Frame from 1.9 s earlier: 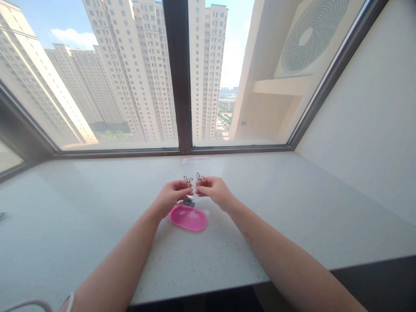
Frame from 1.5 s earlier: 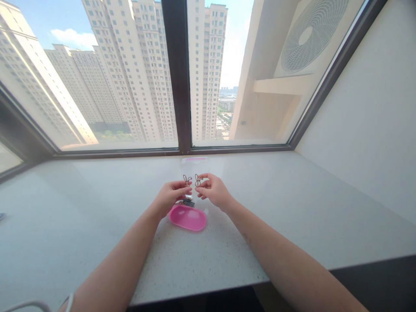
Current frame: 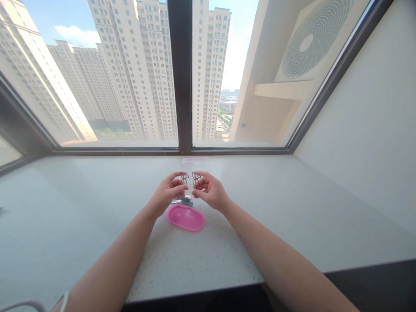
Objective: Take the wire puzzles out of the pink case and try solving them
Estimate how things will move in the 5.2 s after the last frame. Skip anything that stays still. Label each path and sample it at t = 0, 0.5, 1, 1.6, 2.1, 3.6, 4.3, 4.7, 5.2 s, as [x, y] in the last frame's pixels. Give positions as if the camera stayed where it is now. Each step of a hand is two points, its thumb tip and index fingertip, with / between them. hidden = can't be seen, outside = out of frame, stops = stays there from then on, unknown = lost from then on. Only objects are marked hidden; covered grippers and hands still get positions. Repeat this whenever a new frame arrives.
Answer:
left hand: [186, 188]/[187, 175] [189, 189]/[189, 180] stops
right hand: [193, 193]/[194, 174] [194, 191]/[196, 174] [194, 191]/[197, 174] [194, 192]/[196, 172] [194, 191]/[195, 175] [196, 186]/[200, 168] [196, 187]/[197, 171] [194, 189]/[197, 175] [194, 189]/[198, 177]

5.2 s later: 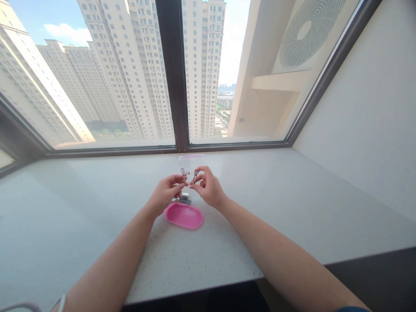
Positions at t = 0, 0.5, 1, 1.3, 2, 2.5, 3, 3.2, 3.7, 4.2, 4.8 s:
rabbit-shaped wire puzzle piece: [185, 175] [184, 176] [183, 176] [183, 176] [183, 177] [180, 178] [176, 176] [177, 176] [180, 179] stops
right hand: [192, 187]/[196, 174] [190, 187]/[194, 174] [189, 191]/[194, 181] [189, 192]/[194, 183] [189, 191]/[192, 182] [190, 190]/[191, 179] [190, 193]/[187, 171] [192, 191]/[187, 172] [193, 188]/[189, 172] [191, 188]/[192, 171] [191, 188]/[193, 172]

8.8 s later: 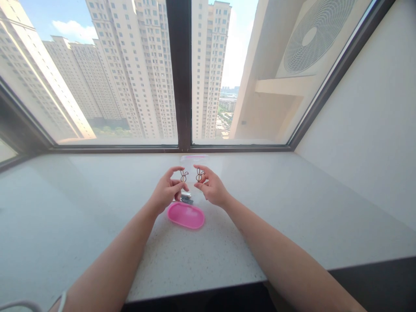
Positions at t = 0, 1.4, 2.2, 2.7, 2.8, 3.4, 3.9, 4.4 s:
left hand: [187, 183]/[186, 170] [189, 186]/[187, 173] [189, 186]/[187, 173] [188, 184]/[186, 172] [188, 184]/[186, 172] [189, 183]/[187, 170] [186, 180]/[180, 163] [186, 179]/[180, 170]

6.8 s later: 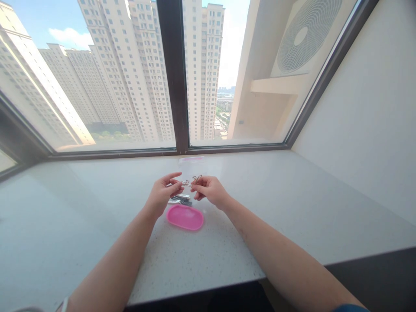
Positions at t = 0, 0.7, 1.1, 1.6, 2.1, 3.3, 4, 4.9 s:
left hand: [184, 183]/[182, 176] [187, 186]/[184, 186] [185, 183]/[184, 185] [185, 182]/[185, 184] [186, 187]/[183, 185] [187, 190]/[188, 186] stops

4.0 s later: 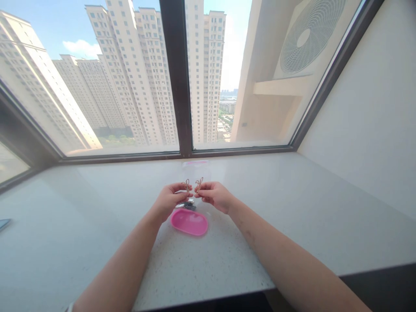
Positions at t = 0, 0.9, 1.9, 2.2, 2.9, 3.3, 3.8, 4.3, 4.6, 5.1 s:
left hand: [192, 193]/[191, 189] [192, 194]/[190, 190] [192, 194]/[188, 189] [192, 193]/[189, 185] [193, 195]/[191, 189] [193, 195]/[192, 190] [192, 193]/[194, 189] [190, 193]/[189, 179] [189, 195]/[192, 179] [190, 198]/[194, 182]

